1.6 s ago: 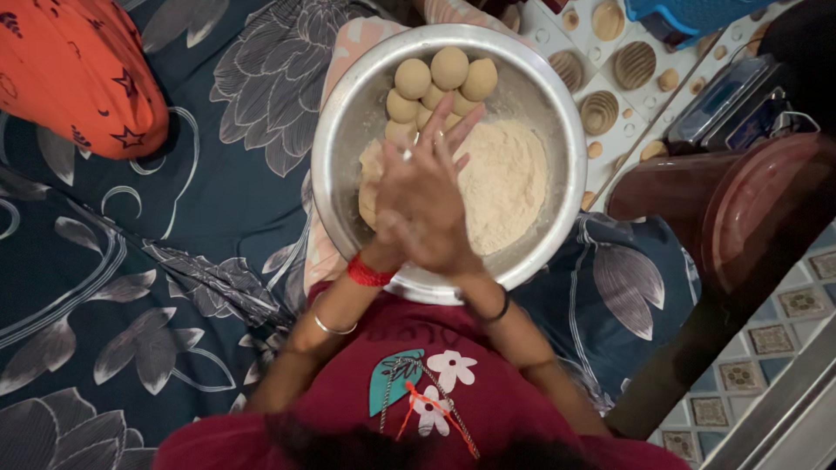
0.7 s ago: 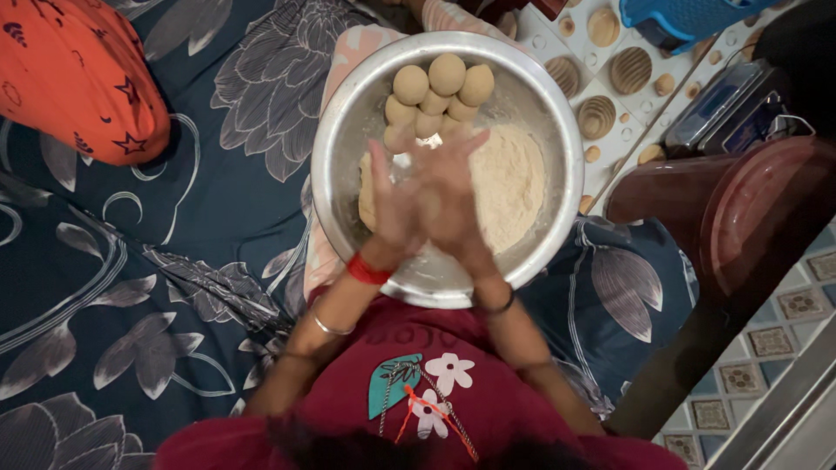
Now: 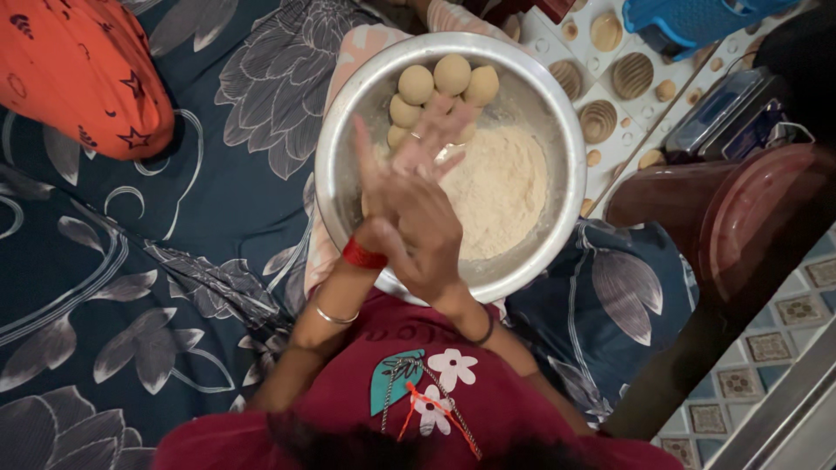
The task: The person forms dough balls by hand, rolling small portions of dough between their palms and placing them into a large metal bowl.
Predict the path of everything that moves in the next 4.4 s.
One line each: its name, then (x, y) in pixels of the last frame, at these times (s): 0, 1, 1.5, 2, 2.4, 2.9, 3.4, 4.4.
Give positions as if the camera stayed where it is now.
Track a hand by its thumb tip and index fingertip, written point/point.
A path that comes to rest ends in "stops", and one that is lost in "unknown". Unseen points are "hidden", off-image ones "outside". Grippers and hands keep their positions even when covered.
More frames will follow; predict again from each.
smooth round dough ball: hidden hidden (453, 182) (437, 199) (421, 215) (439, 203) (454, 193) (434, 206)
left hand: (352, 119)/(448, 96) (400, 167)/(450, 142) (397, 156)/(465, 145) (435, 159)/(490, 113) (410, 123)/(489, 102) (401, 128)/(483, 108) (399, 125)/(480, 122) (434, 159)/(481, 121)
right hand: (382, 223)/(387, 193) (403, 196)/(413, 124) (417, 165)/(424, 130) (365, 226)/(372, 216) (392, 198)/(394, 179) (382, 227)/(376, 218) (465, 154)/(482, 110) (402, 201)/(415, 164)

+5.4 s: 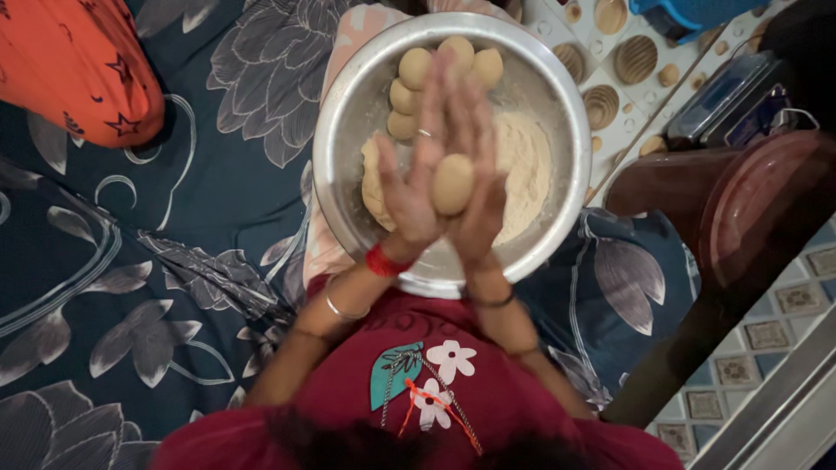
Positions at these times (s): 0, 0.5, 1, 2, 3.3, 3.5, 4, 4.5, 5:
smooth round dough ball: (452, 184) (437, 192) (435, 193) (419, 162) (420, 105) (460, 155) (451, 195) (455, 190) (459, 185)
left hand: (378, 146)/(436, 69) (339, 179)/(360, 60) (328, 158)/(343, 61) (425, 181)/(451, 126) (439, 117)/(428, 88) (458, 138)/(465, 111) (454, 121)/(497, 98) (418, 95)/(501, 78) (423, 92)/(502, 78)
right hand: (507, 176)/(475, 88) (497, 190)/(437, 121) (492, 223)/(426, 158) (416, 197)/(408, 179) (443, 155)/(415, 140) (485, 131)/(447, 119) (472, 142)/(494, 91) (395, 213)/(419, 195) (437, 156)/(451, 143)

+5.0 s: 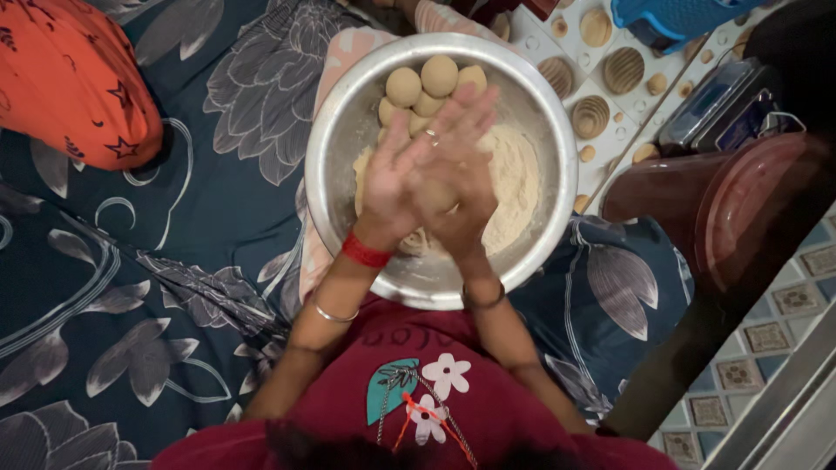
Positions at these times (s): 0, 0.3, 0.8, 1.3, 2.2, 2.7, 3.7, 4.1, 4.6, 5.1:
smooth round dough ball: (438, 198) (426, 211) (442, 180) (427, 179) (408, 177) (479, 93) (459, 60) stops
large lump of dough: (364, 185) (364, 185) (364, 185) (364, 185) (364, 185) (364, 185) (364, 185) (364, 185) (364, 185) (374, 203)
left hand: (396, 112)/(472, 96) (394, 104)/(476, 90) (408, 116)/(483, 88) (389, 96)/(487, 86) (384, 122)/(455, 110) (324, 130)/(339, 129) (347, 139)/(346, 146) (342, 132)/(340, 145) (369, 141)/(360, 130) (348, 145)/(310, 108)
right hand: (413, 171)/(424, 159) (394, 205)/(405, 193) (415, 159)/(428, 151) (380, 203)/(389, 191) (393, 168)/(403, 134) (469, 115)/(480, 73) (492, 111)/(509, 75) (456, 229)/(458, 185) (437, 218)/(444, 180) (379, 226)/(371, 174)

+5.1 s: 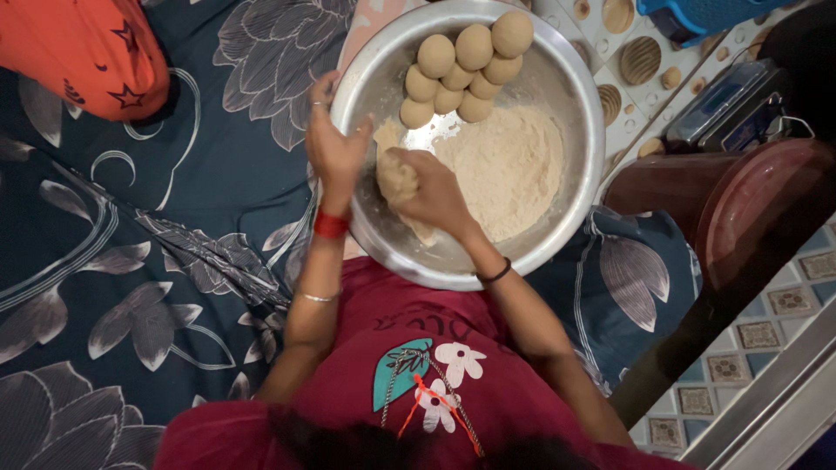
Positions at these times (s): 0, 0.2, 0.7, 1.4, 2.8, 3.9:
large lump of dough: (402, 183) (418, 190) (440, 202) (423, 182) (351, 131) (417, 176)
small portion of dough: hidden hidden hidden hidden (432, 214) (476, 182)
left hand: (369, 117)/(332, 72) (364, 117)/(336, 77) (365, 115)/(347, 78) (425, 186)/(418, 122) (391, 150)/(337, 94) (443, 225)/(388, 136)
right hand: (394, 206)/(390, 150) (417, 171)/(410, 149) (449, 215)/(429, 170) (415, 232)/(419, 148) (423, 225)/(427, 205) (468, 186)/(478, 161)

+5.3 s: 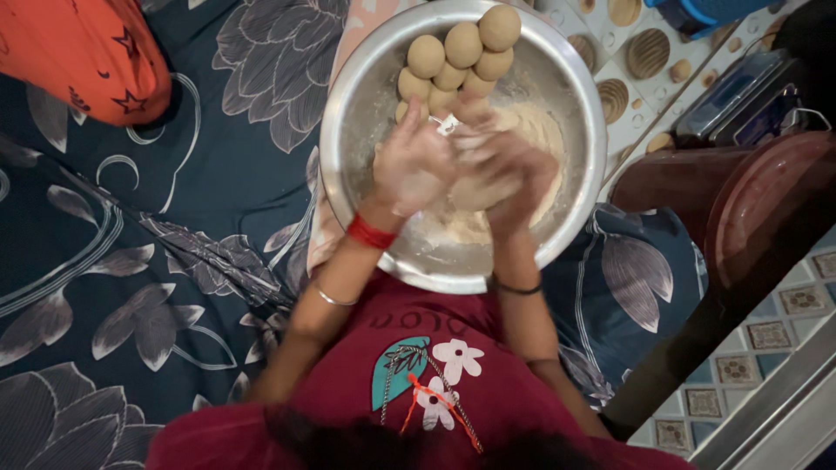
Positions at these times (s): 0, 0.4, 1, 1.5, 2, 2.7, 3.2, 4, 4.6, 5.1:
small portion of dough: (478, 189) (441, 175) hidden hidden (475, 194) (446, 195) hidden hidden hidden (423, 202)
left hand: (417, 103)/(470, 106) (416, 116)/(429, 106) (402, 101)/(428, 111) (426, 165)/(430, 198) (378, 122)/(431, 140) (424, 105)/(478, 84) (421, 97)/(503, 83) (434, 120)/(489, 95) (422, 117)/(481, 77) (433, 126)/(454, 176)
right hand: (514, 141)/(488, 142) (466, 138)/(450, 140) (388, 224)/(380, 210) (407, 250)/(394, 234) (468, 157)/(460, 170) (432, 176)/(431, 166) (450, 147)/(452, 159) (400, 186)/(396, 167) (422, 167)/(413, 142) (388, 191)/(374, 148)

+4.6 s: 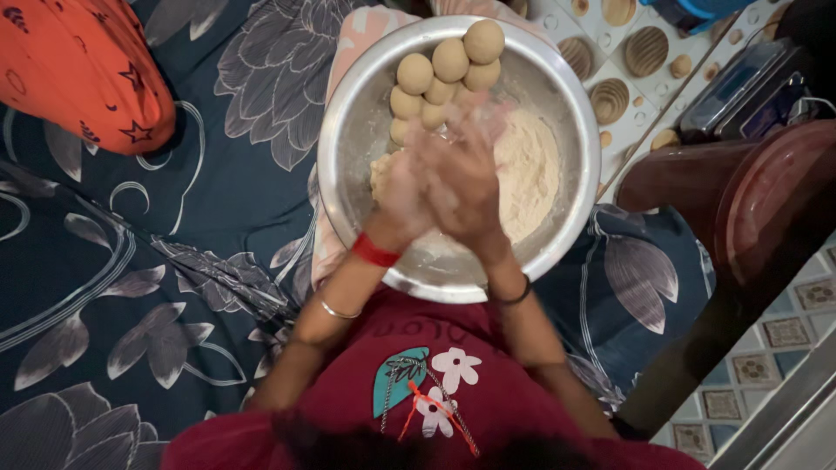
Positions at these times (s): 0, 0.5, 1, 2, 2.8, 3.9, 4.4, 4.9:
small portion of dough: hidden (413, 220) (457, 173) hidden (434, 207) hidden hidden hidden
left hand: (404, 140)/(461, 99) (421, 147)/(444, 193) (412, 138)/(452, 118) (434, 147)/(515, 149) (465, 189)/(495, 137) (420, 138)/(506, 132) (386, 116)/(463, 96) (371, 124)/(445, 97)
right hand: (409, 186)/(399, 163) (377, 210)/(361, 171) (423, 155)/(433, 139) (374, 217)/(371, 213) (400, 193)/(396, 168) (374, 225)/(367, 210) (397, 214)/(395, 198) (396, 212)/(391, 214)

